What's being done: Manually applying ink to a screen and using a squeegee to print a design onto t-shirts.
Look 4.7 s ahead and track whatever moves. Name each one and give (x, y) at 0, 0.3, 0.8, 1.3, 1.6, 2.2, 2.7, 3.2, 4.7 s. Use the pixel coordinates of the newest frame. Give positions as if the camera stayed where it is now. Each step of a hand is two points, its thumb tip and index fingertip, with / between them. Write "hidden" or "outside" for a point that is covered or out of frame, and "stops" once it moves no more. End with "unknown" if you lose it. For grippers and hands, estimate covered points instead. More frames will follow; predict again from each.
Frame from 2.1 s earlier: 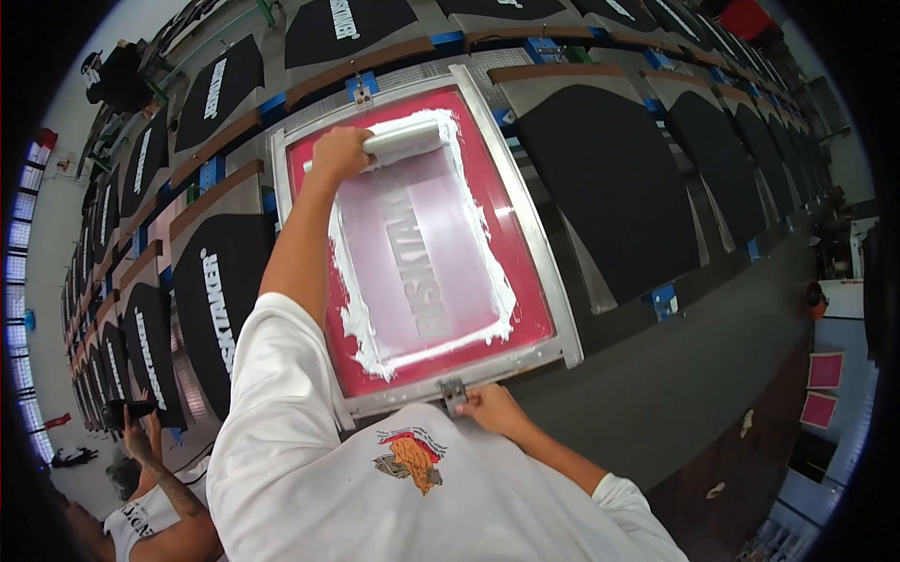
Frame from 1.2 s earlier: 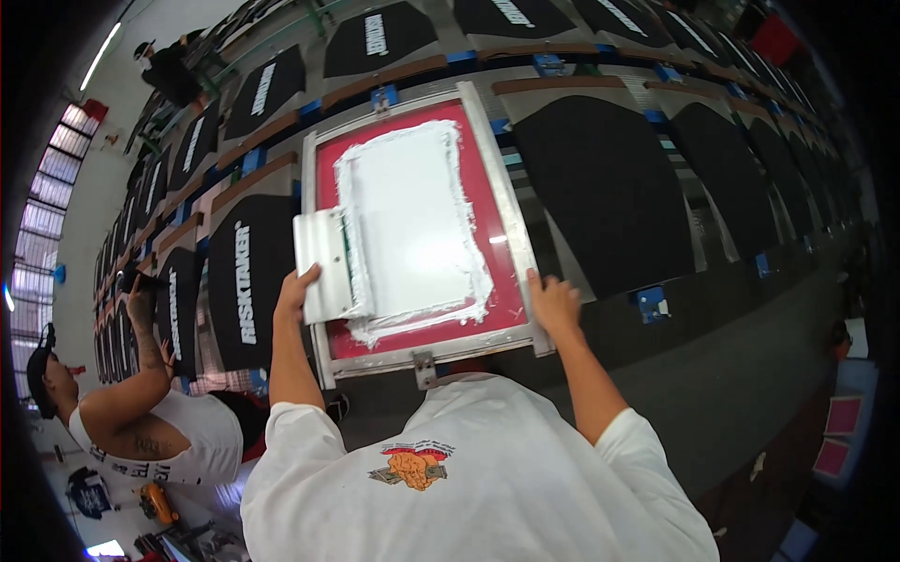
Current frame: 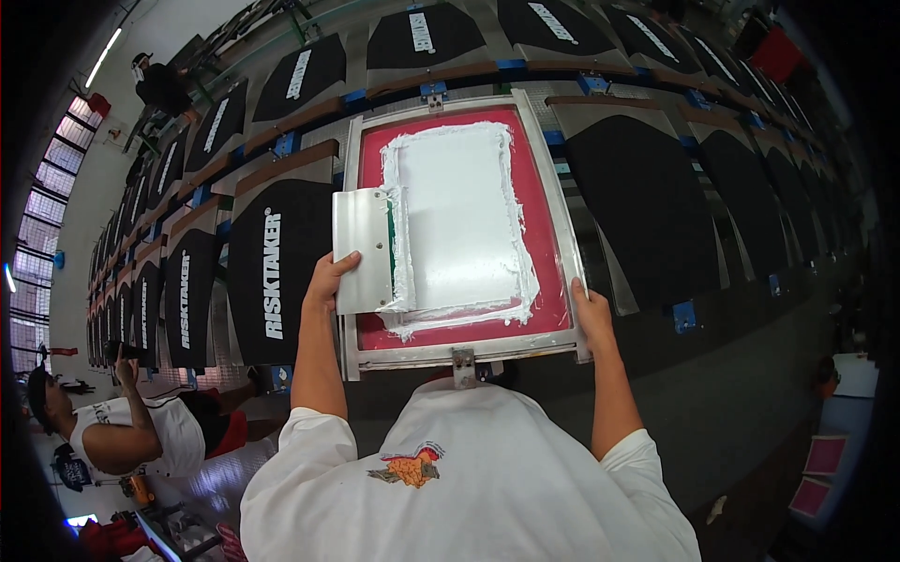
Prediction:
metal squeegee with green blade: (366, 250) (391, 206) (452, 190) (464, 295) (462, 319) (457, 235) (453, 154) (465, 269) (472, 318)
left hand: (358, 254)/(360, 252) (386, 218)/(378, 210) (429, 198)/(442, 183) (427, 309)/(445, 289) (425, 329)/(426, 322) (406, 246)/(408, 232) (417, 162)/(414, 152) (415, 290)/(423, 266) (466, 325)/(471, 313)
right hand: (575, 278)/(574, 293) (576, 305)/(588, 297) (480, 390)/(486, 388) (502, 348)/(506, 326) (517, 308)/(517, 304) (511, 239)/(507, 224) (494, 156)/(491, 143) (522, 265)/(509, 255) (473, 380)/(479, 379)

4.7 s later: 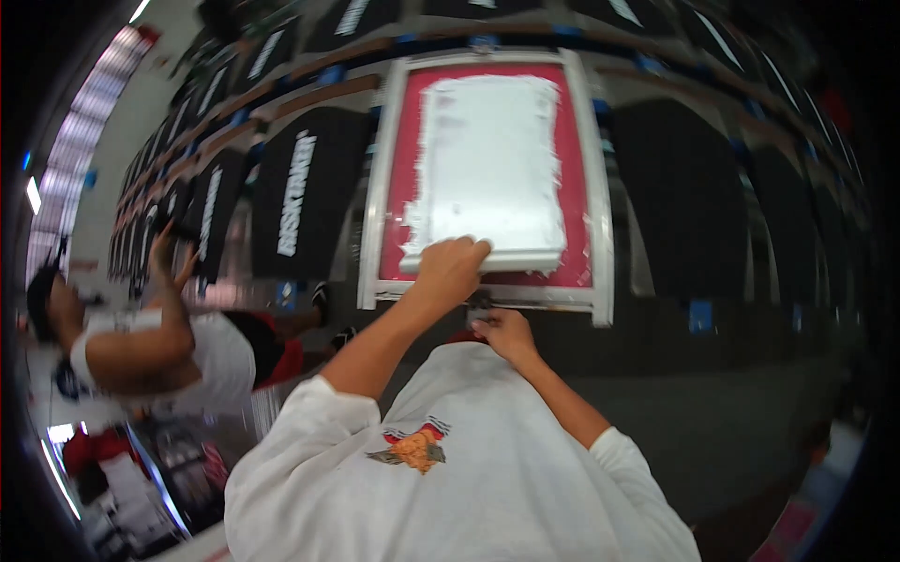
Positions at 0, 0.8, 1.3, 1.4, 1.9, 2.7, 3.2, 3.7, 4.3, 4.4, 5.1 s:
red printing screen with aluminum frame: (487, 174) (515, 176) (529, 176) (527, 175) (537, 181) (531, 170) stops
metal squeegee with green blade: (481, 259) (416, 184) (434, 179) (437, 178) (507, 102) (533, 252) (535, 182) (533, 277) (530, 284) (531, 250) (533, 68)
left hand: (473, 265)/(480, 253) (412, 179)/(409, 179) unknown
right hand: (473, 325)/(481, 327) (627, 260)/(614, 275) (637, 255)/(628, 272) (636, 250)/(626, 267) (537, 336)/(539, 336) (557, 286)/(569, 252) (582, 184)/(576, 181) (585, 289)/(576, 274) (585, 293)/(576, 277) (581, 257)/(575, 249) (575, 285)/(575, 300)

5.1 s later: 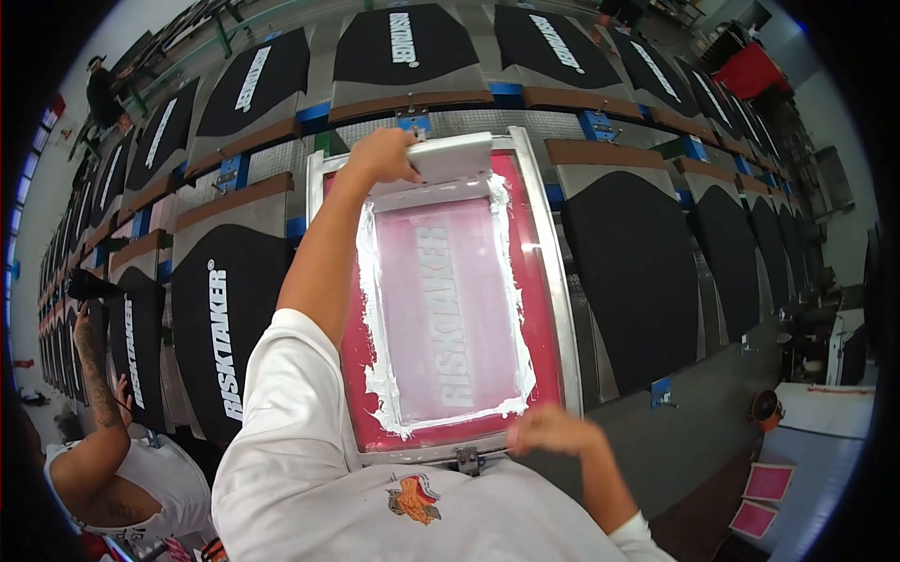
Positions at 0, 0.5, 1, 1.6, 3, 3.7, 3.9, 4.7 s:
red printing screen with aluminum frame: (442, 298) (436, 294) (437, 300) (499, 284) (614, 277) (615, 270) (615, 268) (626, 271)
metal squeegee with green blade: (430, 163) (440, 316) (385, 338) (405, 327) (624, 231) (669, 354) (670, 354) (644, 347)
left hand: (417, 183)/(416, 155) (421, 322)/(433, 303) (384, 349)/(360, 337) (409, 346)/(395, 327) (609, 239)/(620, 228) (653, 375)/(662, 354) (654, 374)/(663, 354) (614, 359)/(618, 354)
right hand: (509, 435)/(510, 441) (455, 459)/(456, 454) (469, 462)/(470, 458) (627, 366)/(610, 369) (639, 415)/(637, 413) (631, 400)/(629, 400) (630, 399)/(627, 399) (668, 335)/(670, 338)

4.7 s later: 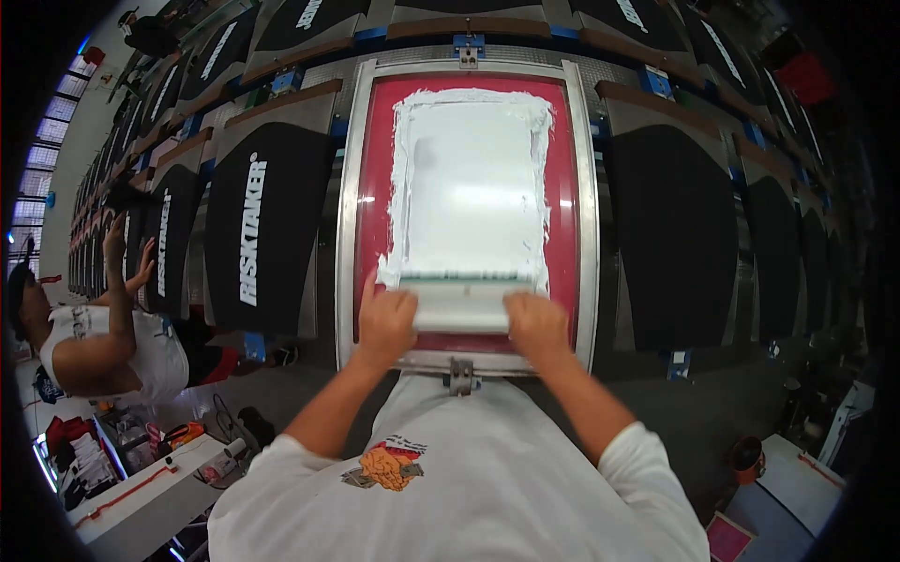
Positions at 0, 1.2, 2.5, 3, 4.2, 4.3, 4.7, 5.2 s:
red printing screen with aluminum frame: (468, 208) (468, 208) (477, 213) (479, 216) (657, 252) (659, 250) (663, 247) (658, 243)
metal squeegee with green blade: (461, 305) (465, 349) (469, 189) (424, 238) (579, 253) (580, 253) (587, 239) (589, 241)
left hand: (408, 304)/(412, 299) (405, 358)/(414, 341) (454, 188)/(467, 171) (421, 247)/(402, 226) (583, 260)/(564, 250) (587, 258)/(567, 248) (594, 246)/(574, 234) (594, 249)/(574, 238)
right hand: (517, 303)/(517, 308) (521, 356)/(510, 344) (454, 380)/(463, 379) (461, 376)/(467, 377) (726, 323)/(710, 325) stops

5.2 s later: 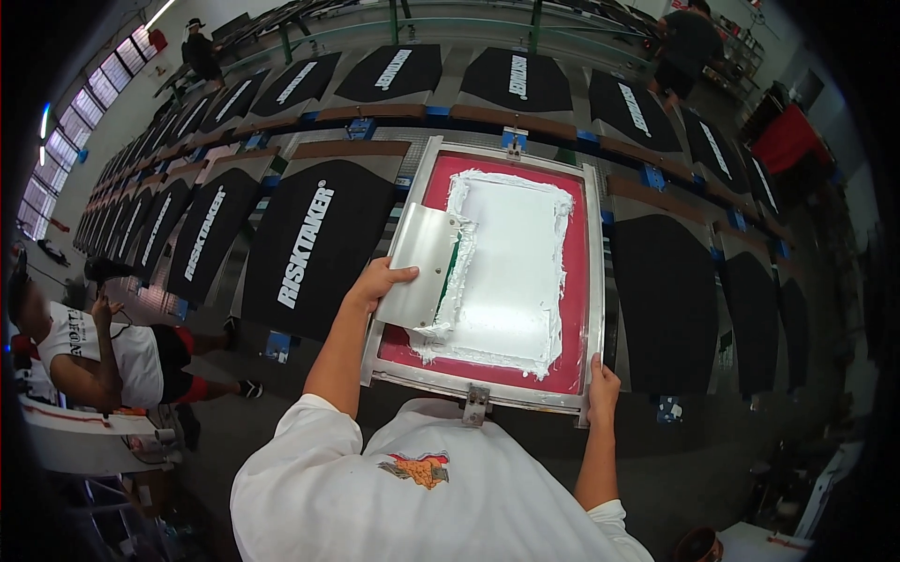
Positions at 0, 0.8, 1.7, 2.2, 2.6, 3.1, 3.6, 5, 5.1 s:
metal squeegee with green blade: (420, 267) (418, 268) (414, 264) (410, 264) (405, 263) (415, 263) (413, 260) (497, 183) (517, 179)
left hand: (417, 269)/(414, 266) (417, 272)/(414, 268) (412, 266)/(409, 263) (408, 268)/(407, 265) (402, 264)/(400, 261) (410, 266)/(408, 262) (410, 264)/(408, 259) (488, 198)/(487, 178) (500, 186)/(505, 173)
right hand: (595, 354)/(585, 364) (595, 351)/(585, 362) (596, 349)/(586, 363) (592, 351)/(585, 362) (592, 342)/(585, 354) (595, 356)/(586, 366) (593, 358)/(585, 367) (467, 418)/(465, 416) (468, 415)/(463, 415)

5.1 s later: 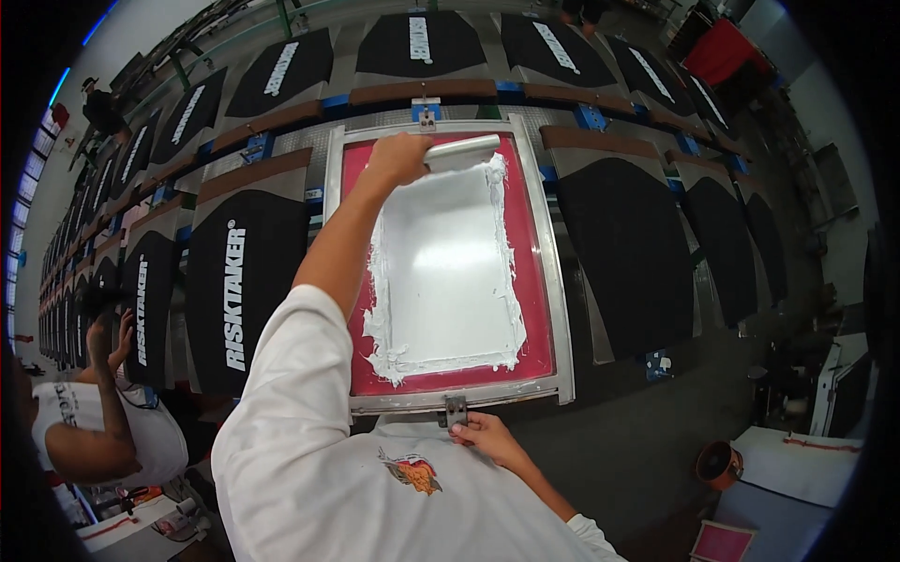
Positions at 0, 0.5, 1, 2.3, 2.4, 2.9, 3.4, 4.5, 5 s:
red printing screen with aluminum frame: (442, 261) (440, 261) (436, 261) (436, 261) (436, 261) (436, 261) (440, 274) (424, 272) (394, 271)
metal squeegee with green blade: (442, 156) (454, 304) (449, 362) (435, 240) (441, 359) (430, 155) (437, 126) (343, 299) (296, 322)
left hand: (423, 169)/(425, 153) (411, 318)/(430, 298) (403, 377)/(413, 361) (383, 250)/(382, 235) (379, 358)/(388, 345) (389, 169)/(387, 156) (420, 142)/(423, 118) (338, 298)/(341, 292) (286, 325)/(292, 312)
right hand: (454, 425)/(449, 423) (450, 418)/(453, 421) (498, 356)/(500, 350) (494, 250)/(489, 235) (503, 358)/(490, 346) (475, 169)/(472, 149) (463, 435)/(470, 440) (578, 314)/(570, 326) (561, 317)/(546, 331)

